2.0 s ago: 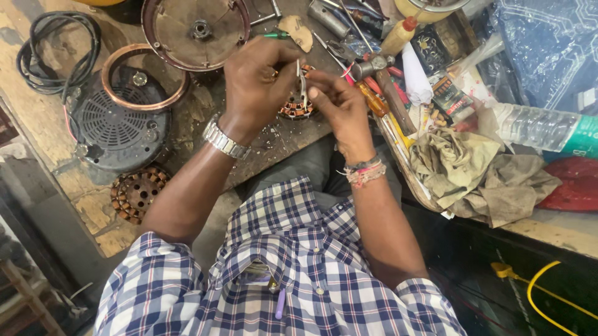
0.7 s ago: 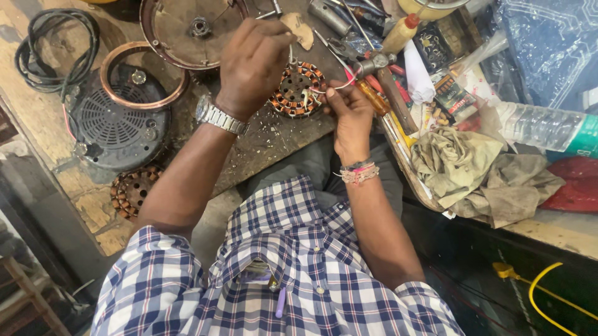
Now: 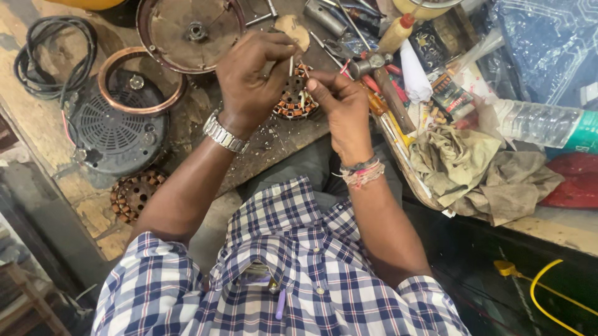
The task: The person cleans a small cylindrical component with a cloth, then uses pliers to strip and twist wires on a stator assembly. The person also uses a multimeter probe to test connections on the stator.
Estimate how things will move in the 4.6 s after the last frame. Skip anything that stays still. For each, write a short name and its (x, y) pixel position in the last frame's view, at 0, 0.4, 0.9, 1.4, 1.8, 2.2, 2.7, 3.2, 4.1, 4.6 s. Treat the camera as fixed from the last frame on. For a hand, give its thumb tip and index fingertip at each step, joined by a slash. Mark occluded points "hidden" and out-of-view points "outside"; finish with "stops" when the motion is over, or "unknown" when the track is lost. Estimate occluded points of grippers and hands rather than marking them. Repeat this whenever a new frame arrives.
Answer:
small white insulating sleeve: (291, 66) (278, 40) (285, 52) (288, 63) (291, 64) (289, 59) (295, 58) (294, 54) hidden hidden
left hand: (288, 53)/(286, 52) (282, 31)/(274, 28) (283, 40)/(281, 37) (286, 56)/(284, 52) (286, 58)/(287, 54) (286, 57)/(283, 54) (286, 56)/(283, 55) (293, 56)/(283, 53) (295, 68)/(293, 63) (292, 66)/(292, 58)
right hand: (310, 84)/(308, 75) (311, 96)/(310, 91) (305, 145)/(304, 139) (291, 163)/(290, 158) (291, 162)/(290, 157) (290, 162)/(290, 157) (290, 162)/(290, 156) (290, 163)/(290, 157) (310, 102)/(312, 87) (299, 75)/(296, 60)

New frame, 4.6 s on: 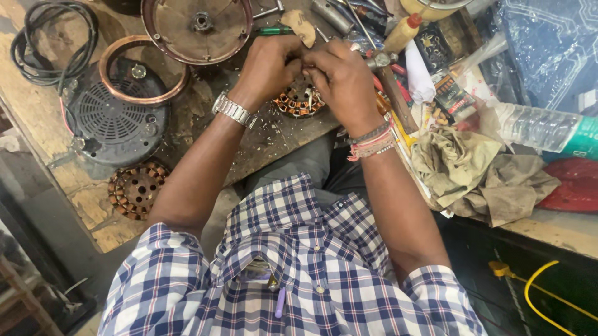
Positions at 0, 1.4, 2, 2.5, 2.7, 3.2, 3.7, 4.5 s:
left hand: (301, 63)/(301, 54) (313, 74)/(311, 69) (304, 70)/(301, 56) (306, 77)/(303, 69) (310, 92)/(310, 86) (315, 106)/(318, 97) (320, 98)/(318, 90) (321, 105)/(320, 90)
right hand: (309, 72)/(307, 57) (321, 95)/(320, 81) (308, 96)/(312, 84) (306, 95)/(314, 79) (305, 105)/(312, 90) (307, 105)/(312, 92) (310, 108)/(317, 91) (315, 106)/(322, 96)

